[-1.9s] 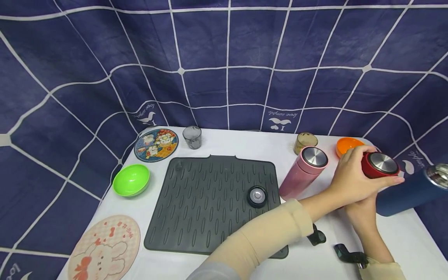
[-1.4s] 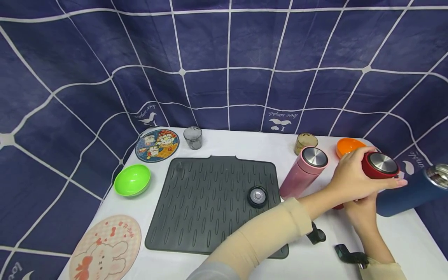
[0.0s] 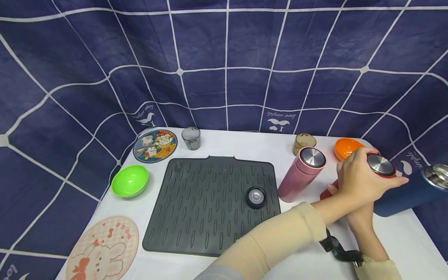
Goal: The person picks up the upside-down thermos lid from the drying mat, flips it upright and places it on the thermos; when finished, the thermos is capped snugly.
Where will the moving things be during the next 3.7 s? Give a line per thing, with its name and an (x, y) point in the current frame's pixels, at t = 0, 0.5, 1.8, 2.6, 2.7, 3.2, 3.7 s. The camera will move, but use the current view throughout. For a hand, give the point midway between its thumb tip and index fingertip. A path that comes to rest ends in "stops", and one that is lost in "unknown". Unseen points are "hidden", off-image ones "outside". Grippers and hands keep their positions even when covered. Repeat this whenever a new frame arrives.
left hand: (395, 166) (393, 169) (392, 171) (388, 167) (387, 166) (390, 173) (385, 169)

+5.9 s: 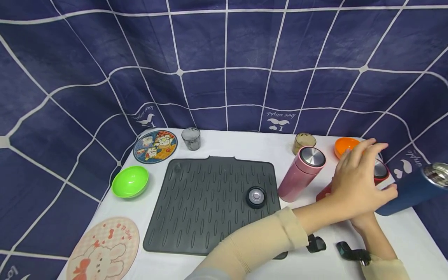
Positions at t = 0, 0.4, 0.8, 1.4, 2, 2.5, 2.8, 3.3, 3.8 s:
red thermos lid with steel top: (379, 171) (359, 165) stops
dark blue thermos body: (410, 189) (410, 189) (410, 189) (410, 189) (410, 189) (405, 190) (404, 191) (397, 195) (397, 195)
left hand: (396, 168) (408, 210) (342, 231) (257, 184) (254, 195) (255, 195) (255, 196) (256, 200) (257, 199)

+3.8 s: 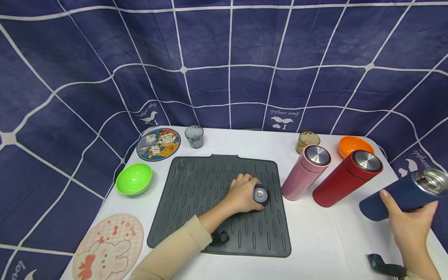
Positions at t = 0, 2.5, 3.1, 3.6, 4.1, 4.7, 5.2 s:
dark blue thermos lid: (260, 194) outside outside (441, 177) stops
dark blue thermos body: (403, 194) hidden hidden (397, 189) stops
left hand: (260, 198) outside outside outside (442, 179) stops

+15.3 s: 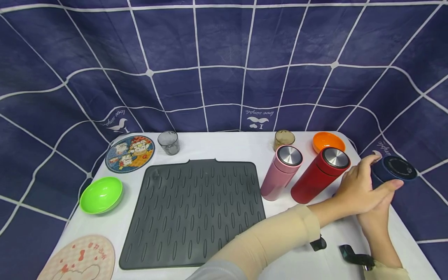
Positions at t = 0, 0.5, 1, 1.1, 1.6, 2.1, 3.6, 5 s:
left hand: (392, 169) (395, 171) (391, 168) (393, 170) (395, 170) (395, 171) (392, 165) (411, 173)
right hand: (373, 185) (370, 186) (372, 184) (373, 185) (372, 185) (367, 186) (372, 184) (356, 188)

